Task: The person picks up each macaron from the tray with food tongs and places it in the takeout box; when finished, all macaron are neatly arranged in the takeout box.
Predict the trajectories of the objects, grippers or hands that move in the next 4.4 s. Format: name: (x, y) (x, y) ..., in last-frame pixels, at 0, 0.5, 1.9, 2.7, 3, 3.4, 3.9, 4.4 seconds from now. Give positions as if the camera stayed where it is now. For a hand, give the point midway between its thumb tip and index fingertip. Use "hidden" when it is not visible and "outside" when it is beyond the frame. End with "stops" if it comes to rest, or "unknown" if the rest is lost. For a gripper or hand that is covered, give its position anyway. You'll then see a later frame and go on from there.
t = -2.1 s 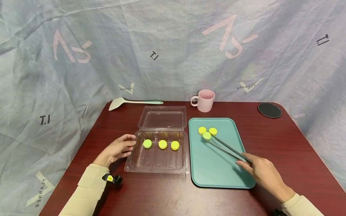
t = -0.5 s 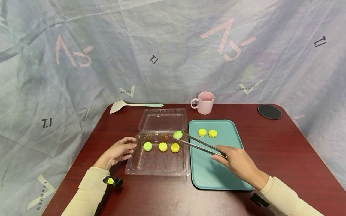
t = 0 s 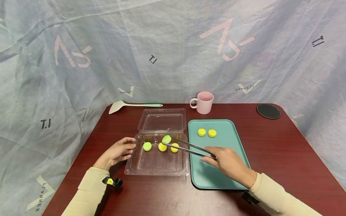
metal food tongs: (191, 148) (180, 152) (169, 163) (165, 161) (168, 159) (172, 155) (183, 146) (194, 139)
green macaron: (167, 140) (156, 147) (148, 163) stops
right hand: (205, 158) (197, 163) (183, 168) (180, 167) (181, 166) (183, 160) (196, 155) (208, 149)

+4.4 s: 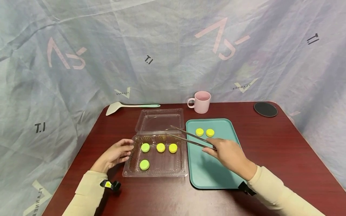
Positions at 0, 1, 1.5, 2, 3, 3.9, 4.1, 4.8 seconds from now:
metal food tongs: (192, 139) (211, 139) (215, 141) (217, 141) (217, 144) (216, 141) (214, 141) (204, 144)
yellow macaron: (200, 132) (200, 132) (200, 132) (200, 132) (199, 132) (194, 128) (193, 128) (180, 133)
right hand: (206, 149) (224, 151) (229, 154) (230, 154) (230, 156) (228, 154) (228, 153) (220, 155)

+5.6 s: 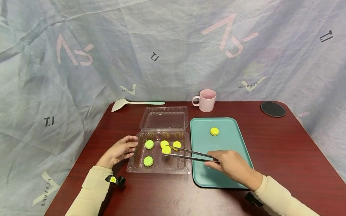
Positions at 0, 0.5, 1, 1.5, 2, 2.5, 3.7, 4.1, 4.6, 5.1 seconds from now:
metal food tongs: (192, 155) (188, 160) (186, 162) (186, 162) (196, 149) (212, 141) (233, 142) (235, 144) (235, 142) (231, 140)
yellow macaron: (167, 150) (163, 158) (162, 160) stops
yellow macaron: (215, 131) (215, 131) (215, 131) (215, 131) (215, 131) (215, 131) (215, 131) (214, 131) (214, 129) (208, 127)
right hand: (210, 164) (204, 166) (202, 167) (201, 166) (208, 156) (224, 150) (246, 150) (247, 152) (248, 151) (244, 149)

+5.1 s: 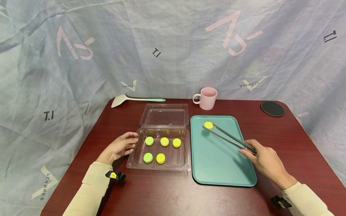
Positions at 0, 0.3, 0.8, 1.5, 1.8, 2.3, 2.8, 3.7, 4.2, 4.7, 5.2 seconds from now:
metal food tongs: (231, 139) (229, 139) (224, 141) (213, 149) (210, 151) (203, 154) (196, 154) (199, 153) (204, 147) (222, 141) (241, 137)
yellow macaron: (209, 125) (205, 126) (198, 130) (186, 140) (182, 144) (177, 152) (175, 155) stops
right hand: (244, 148) (243, 148) (237, 151) (228, 157) (224, 158) (215, 160) (209, 158) (213, 158) (220, 153) (237, 150) (252, 146)

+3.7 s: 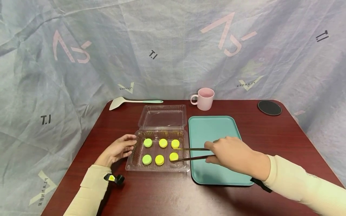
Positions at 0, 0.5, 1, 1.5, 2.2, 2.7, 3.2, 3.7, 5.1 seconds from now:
metal food tongs: (197, 154) (202, 146) (219, 140) (238, 135) (257, 137) (260, 140) stops
left hand: (138, 140) (138, 140) (138, 140) (138, 140) (138, 140) (138, 140) (138, 140) (138, 140) (142, 122)
right hand: (212, 157) (218, 153) (235, 150) (250, 145) (269, 144) (271, 149) (263, 155) (262, 155) (186, 121)

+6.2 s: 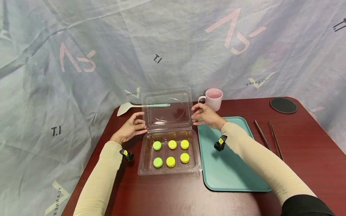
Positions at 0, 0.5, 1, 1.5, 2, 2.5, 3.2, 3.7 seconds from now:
clear plastic takeout box: (170, 138) (169, 141) (169, 148) (169, 150) (170, 151) (169, 151) (171, 144) hidden
left hand: (146, 119) (144, 126) (142, 133) (144, 136) (143, 140) (143, 165) (146, 159) unknown
right hand: (194, 114) (196, 122) (198, 137) (198, 140) (200, 148) (201, 164) (200, 160) unknown

